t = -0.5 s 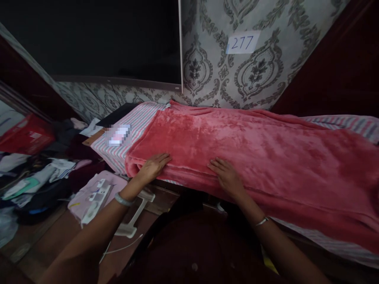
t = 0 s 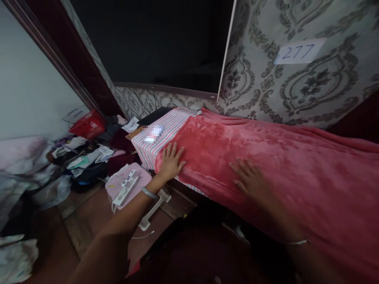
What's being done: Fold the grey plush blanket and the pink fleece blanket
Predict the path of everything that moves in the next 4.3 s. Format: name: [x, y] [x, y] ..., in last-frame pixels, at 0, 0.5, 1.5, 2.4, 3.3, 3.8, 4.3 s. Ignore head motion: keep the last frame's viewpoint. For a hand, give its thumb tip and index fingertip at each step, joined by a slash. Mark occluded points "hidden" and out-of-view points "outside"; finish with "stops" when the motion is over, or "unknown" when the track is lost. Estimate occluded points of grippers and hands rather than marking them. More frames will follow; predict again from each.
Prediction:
pink fleece blanket: [278, 170] [295, 173] [279, 157] [285, 151] [285, 156] [280, 154] [293, 159]
left hand: [184, 162]/[183, 150] [186, 145]/[184, 135] [205, 145]/[204, 135] unknown
right hand: [234, 181]/[229, 167] [230, 169]/[227, 158] [241, 174]/[238, 163] outside/[368, 204] outside outside outside

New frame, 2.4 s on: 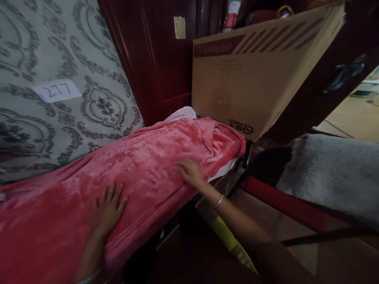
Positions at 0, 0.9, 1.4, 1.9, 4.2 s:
pink fleece blanket: [121, 177] [128, 177] [125, 178] [133, 176] [133, 175]
right hand: [179, 168]/[173, 165] [215, 151]/[216, 146] [215, 152]/[217, 149] [212, 142]/[216, 140] [220, 130]/[220, 134]

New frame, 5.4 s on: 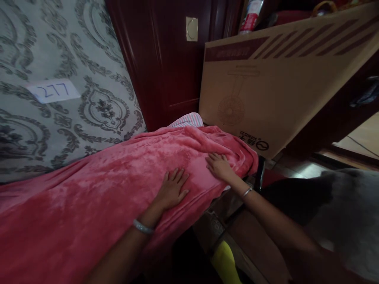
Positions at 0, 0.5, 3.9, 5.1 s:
pink fleece blanket: [124, 185] [130, 186] [126, 214] [155, 191]
left hand: [186, 190]/[188, 174] [188, 193]/[189, 176] outside [143, 230]/[149, 214]
right hand: [206, 164]/[203, 158] [187, 149]/[184, 144] [171, 169]/[171, 163] unknown

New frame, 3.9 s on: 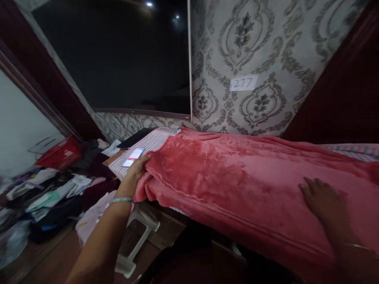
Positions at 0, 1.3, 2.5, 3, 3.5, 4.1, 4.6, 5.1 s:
pink fleece blanket: [266, 185] [276, 190] [279, 192] [281, 193] [277, 194] [280, 194] [282, 192] [282, 192]
left hand: [155, 156]/[154, 157] [254, 206]/[265, 201] [247, 204]/[248, 186] [249, 207]/[249, 188] [246, 206]/[249, 188] [247, 207]/[248, 188] [252, 157]/[247, 151] [223, 148]/[220, 143]

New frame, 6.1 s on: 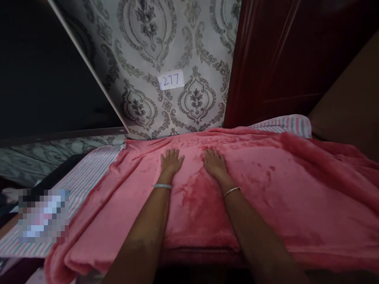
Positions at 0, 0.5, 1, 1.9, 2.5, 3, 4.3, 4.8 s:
pink fleece blanket: [234, 189] [234, 189] [234, 189] [234, 189] [220, 189] [216, 186] [194, 201] [205, 199]
left hand: [182, 156]/[178, 150] [187, 169]/[182, 155] [204, 196]/[198, 179] unknown
right hand: [206, 159]/[205, 151] [211, 157]/[207, 148] [211, 181]/[208, 170] [199, 169]/[195, 160] [169, 153]/[168, 153] [165, 154]/[168, 154] [173, 159]/[172, 153] [171, 159]/[170, 149]

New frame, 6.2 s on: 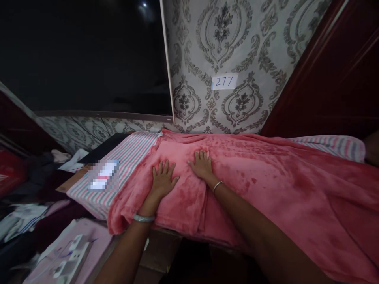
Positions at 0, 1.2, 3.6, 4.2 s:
pink fleece blanket: [237, 189] [238, 187] [234, 172] [233, 170]
left hand: [176, 177]/[173, 164] [177, 155]/[172, 147] [242, 182]/[242, 171] [242, 183]/[242, 172]
right hand: [189, 161]/[196, 153] [198, 165]/[198, 155] outside outside

